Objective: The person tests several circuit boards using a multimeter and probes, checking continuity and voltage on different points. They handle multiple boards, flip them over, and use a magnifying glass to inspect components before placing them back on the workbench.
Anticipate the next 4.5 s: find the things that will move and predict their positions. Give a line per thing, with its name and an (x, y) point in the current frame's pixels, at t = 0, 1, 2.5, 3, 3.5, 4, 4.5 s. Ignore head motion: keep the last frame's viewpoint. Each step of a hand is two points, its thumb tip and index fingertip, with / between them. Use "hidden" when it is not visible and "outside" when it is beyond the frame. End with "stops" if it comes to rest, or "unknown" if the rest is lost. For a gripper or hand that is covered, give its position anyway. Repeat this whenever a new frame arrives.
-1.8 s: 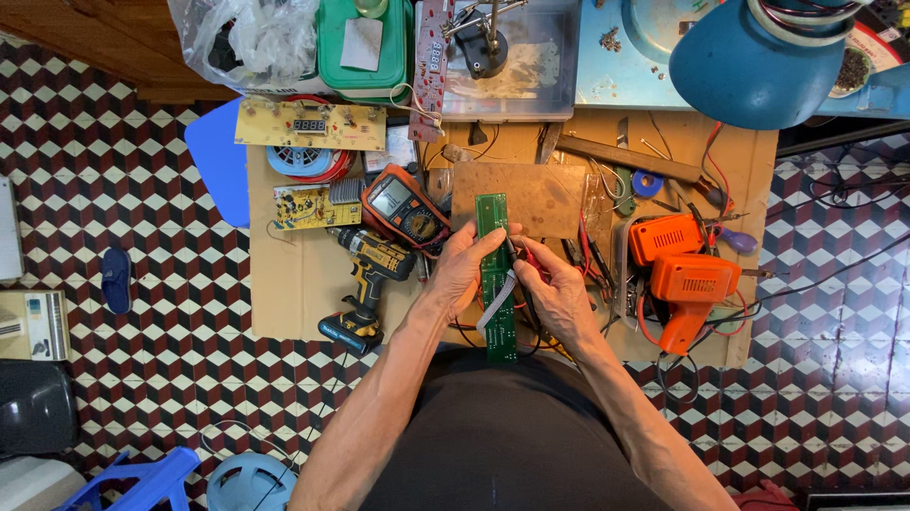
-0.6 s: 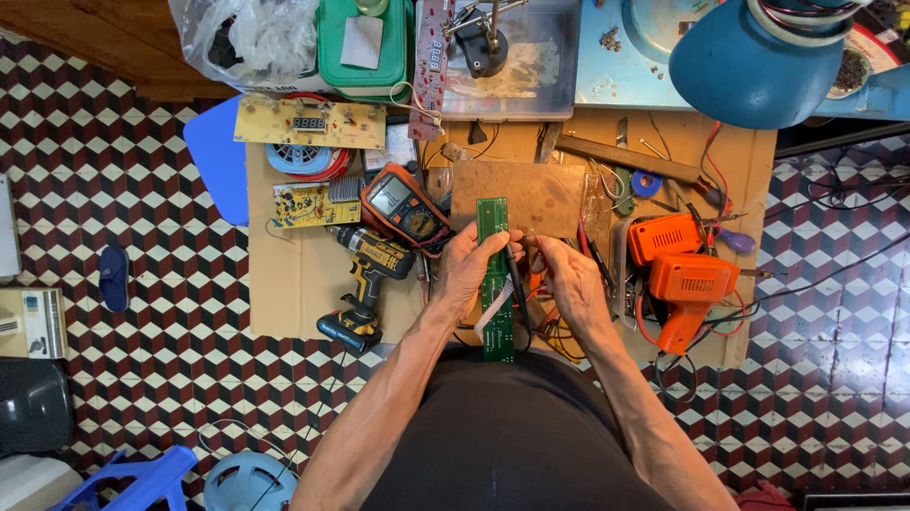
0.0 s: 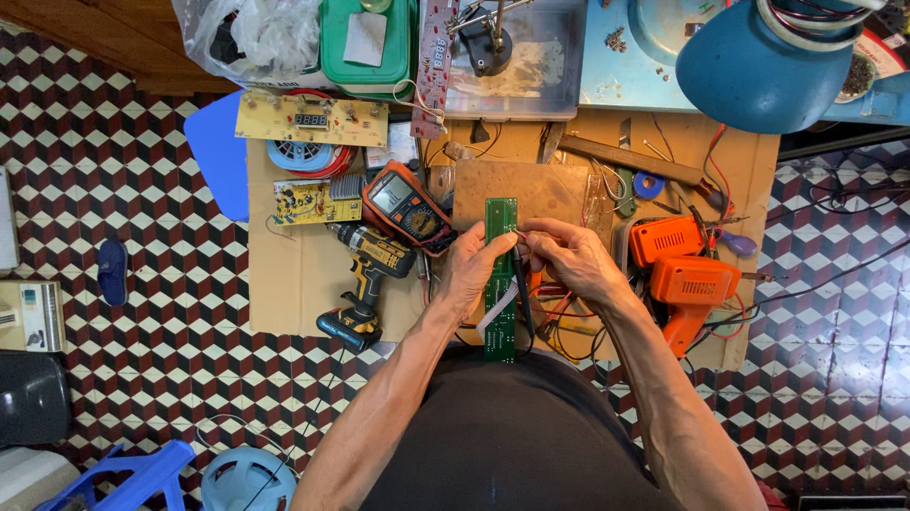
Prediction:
long green circuit board with ribbon cable: (500, 281) (501, 279) (126, 371) outside (101, 411) (128, 292) (321, 353)
black test probe: (522, 287) (525, 289) (171, 323) (97, 355) (219, 293) (257, 217) (306, 236)
red test probe: hidden hidden outside outside outside (335, 211) (338, 200)
left hand: (510, 236)/(517, 230) (511, 233)/(518, 229) (53, 327)/(68, 321) outside (25, 362)/(50, 338) (103, 238)/(91, 238) (347, 310)/(353, 301)
right hand: (533, 237)/(519, 230) (537, 238)/(525, 229) (799, 483)/(751, 444) unknown

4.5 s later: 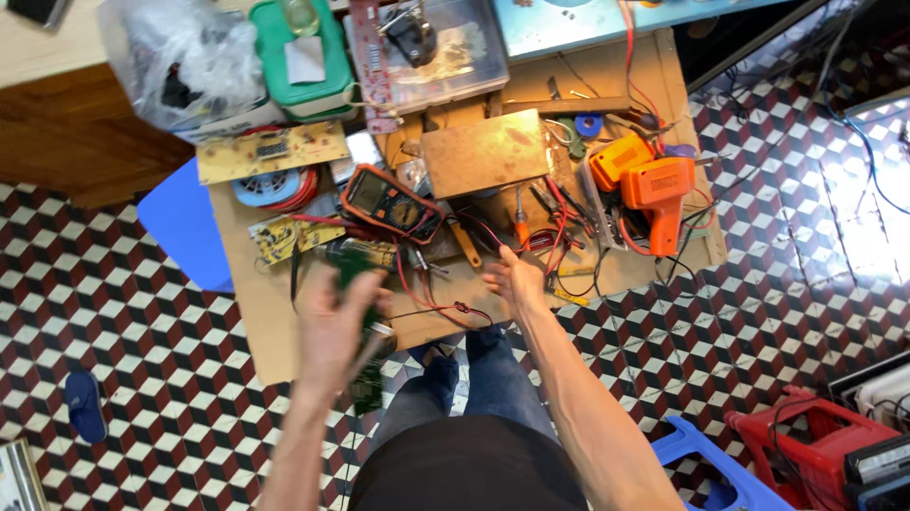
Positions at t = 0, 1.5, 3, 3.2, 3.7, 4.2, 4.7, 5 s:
long green circuit board with ribbon cable: (360, 324) (471, 244) (501, 214) (501, 213) (505, 207) stops
red test probe: hidden outside (520, 182) (520, 183) (522, 181) (527, 178) (540, 202) (540, 203)
black test probe: hidden outside (532, 173) (532, 174) (534, 171) (537, 172) (546, 172) (538, 166)
left hand: (372, 271)/(374, 266) (475, 248)/(466, 246) (498, 166)/(502, 165) (498, 167)/(503, 166) (501, 163)/(502, 161) (510, 169)/(504, 168) stops
right hand: (504, 247)/(496, 254) outside (527, 183)/(511, 185) (527, 184)/(514, 193) (528, 180)/(510, 174) (529, 181)/(516, 180) (542, 156)/(528, 153) (533, 158)/(520, 162)

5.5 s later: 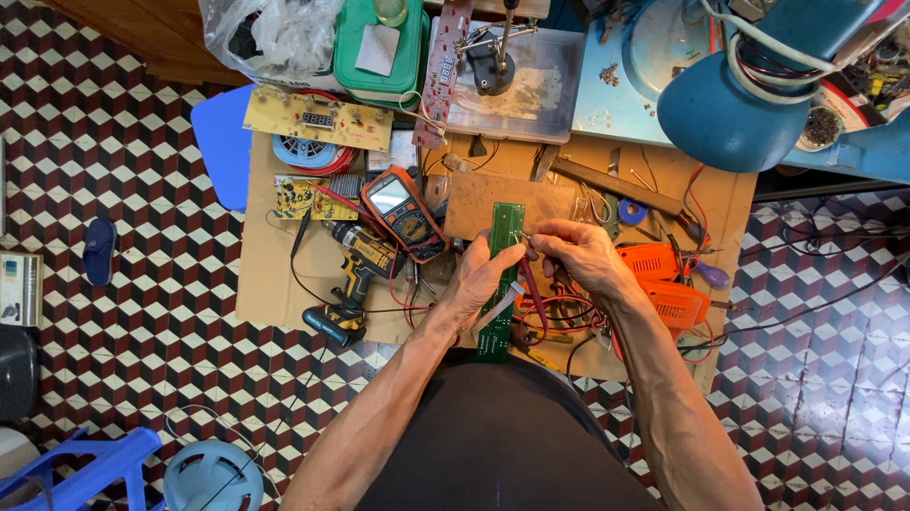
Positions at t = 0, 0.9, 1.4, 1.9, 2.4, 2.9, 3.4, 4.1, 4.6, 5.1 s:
long green circuit board with ribbon cable: (502, 282) (500, 281) (499, 281) (499, 283) (499, 282) (501, 283) (523, 286) (202, 443) (261, 465) (358, 394)
red test probe: (533, 288) (531, 287) (531, 287) (529, 287) (529, 287) (532, 289) (557, 304) (220, 463) (294, 467) (395, 395)
black test probe: (542, 246) (539, 245) (536, 244) (536, 245) (539, 246) (543, 247) (593, 278) (670, 318) (448, 273) (405, 341)
left hand: (520, 247)/(524, 238) (520, 246)/(522, 236) (518, 245)/(516, 232) (517, 247)/(519, 239) (517, 247)/(520, 235) (520, 247)/(520, 238) (547, 265)/(549, 254) (134, 427)/(146, 391) (242, 423)/(253, 404) (369, 356)/(372, 331)
right hand: (538, 238)/(530, 233) (536, 237)/(528, 233) (535, 239)/(528, 234) (533, 243)/(528, 235) (532, 245)/(526, 237) (536, 242)/(528, 240) (584, 256)/(571, 249) (689, 316)/(657, 303) (432, 281)/(454, 277) (411, 346)/(407, 331)

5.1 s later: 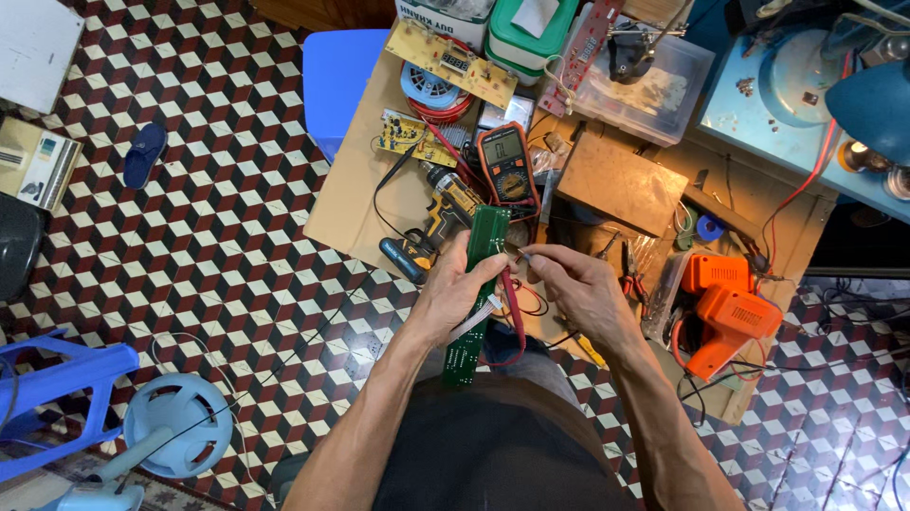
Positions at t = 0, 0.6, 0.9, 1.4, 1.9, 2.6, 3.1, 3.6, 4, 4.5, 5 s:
long green circuit board with ribbon cable: (475, 297) (524, 290) (517, 285) (509, 268) (511, 264) (515, 263) (515, 262) (517, 261) (519, 261) (528, 256) (564, 238)
red test probe: (513, 305) (556, 300) (551, 292) (544, 274) (547, 270) (550, 269) (550, 266) (552, 267) (554, 267) (556, 237) (599, 235)
black test probe: (529, 260) (571, 256) (562, 248) (550, 235) (551, 232) (556, 231) (556, 229) (556, 229) (559, 228) (575, 255) (618, 254)
left hand: (503, 258)/(501, 241) (556, 259)/(543, 241) (547, 250)/(538, 235) (537, 231)/(532, 219) (540, 227)/(535, 217) (544, 226)/(538, 219) (544, 223)/(540, 216) (544, 223)/(541, 215) (547, 223)/(541, 215) (541, 208)/(543, 204) (574, 191)/(576, 186)
right hand: (541, 262)/(526, 254) (570, 253)/(556, 256) (561, 246)/(548, 244) (554, 228)/(538, 229) (554, 226)/(540, 226) (560, 223)/(543, 228) (561, 219)/(543, 226) (561, 220)/(544, 227) (561, 218)/(545, 222) (554, 252)/(552, 236) (601, 252)/(598, 229)

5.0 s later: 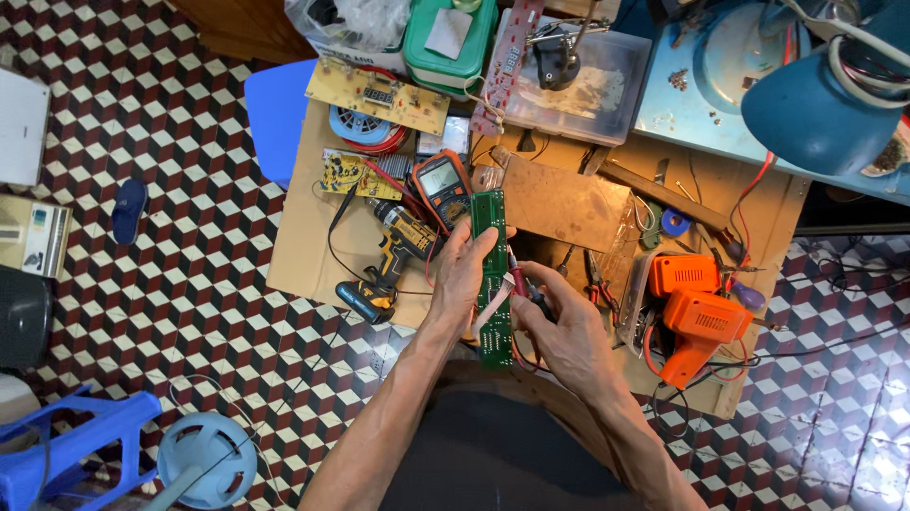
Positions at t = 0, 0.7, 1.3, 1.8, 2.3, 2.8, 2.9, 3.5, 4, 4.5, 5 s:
long green circuit board with ribbon cable: (492, 280) (550, 254) (568, 200) (563, 175) (549, 185) (562, 183) (561, 184) (560, 184) (567, 179) (582, 151) (605, 137)
red test probe: (518, 280) (556, 229) (637, 219) (613, 261) (577, 277) (555, 269) (554, 270) (561, 270) (594, 268) (668, 206) (697, 188)
black test probe: (539, 298) (569, 243) hidden hidden hidden hidden hidden hidden hidden hidden hidden
left hand: (493, 231)/(500, 221) (547, 203)/(559, 199) (582, 182)/(578, 192) (599, 179)/(595, 172) (552, 249)/(549, 242) (541, 248)/(544, 235) (540, 248)/(544, 234) (541, 248)/(543, 234) (556, 243)/(558, 232) (614, 200)/(607, 201) (643, 178)/(637, 184)
right hand: (518, 301)/(520, 271) (557, 246)/(565, 215) (628, 221)/(621, 220) (602, 245)/(601, 255) (573, 267)/(568, 270) (556, 274)/(560, 254) (556, 276)/(558, 256) (558, 273)/(556, 253) (583, 264)/(585, 254) (657, 197)/(654, 199) (688, 173)/(683, 175)

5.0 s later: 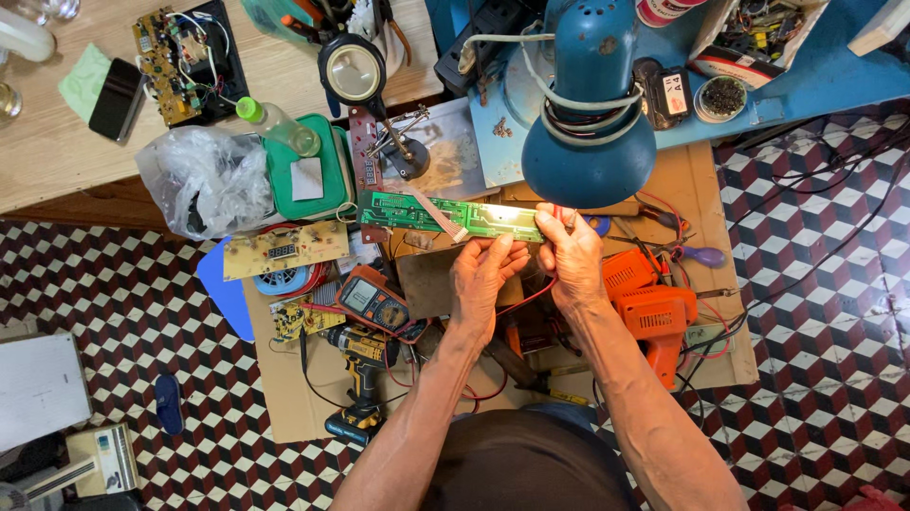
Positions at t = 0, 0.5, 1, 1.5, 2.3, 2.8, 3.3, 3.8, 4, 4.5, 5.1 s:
long green circuit board with ribbon cable: (455, 217) (453, 216) (452, 220) (453, 225) (447, 242) (451, 281) (452, 290) (466, 286) (489, 274) (539, 228) (538, 212)
red test probe: (559, 220) (561, 219) (558, 220) (556, 223) (553, 236) (553, 277) (555, 283) (570, 282) (594, 283) (649, 260) (646, 249)
left hand: (504, 238)/(509, 239) (507, 237)/(512, 236) (504, 240)/(510, 240) (503, 245)/(510, 246) (487, 260)/(490, 253) (434, 283)/(450, 289) (439, 301)/(438, 327) (454, 295)/(465, 291) (475, 279)/(478, 269) (524, 229)/(523, 216) (526, 212)/(526, 199)
right hand: (543, 213)/(543, 213) (544, 209)/(547, 208) (542, 214)/(542, 212) (542, 218)/(541, 215) (540, 237)/(539, 232) (540, 274)/(543, 272) (540, 280)/(542, 277) (556, 278)/(558, 275) (579, 277)/(579, 274) (633, 252)/(634, 246) (632, 238)/(632, 232)

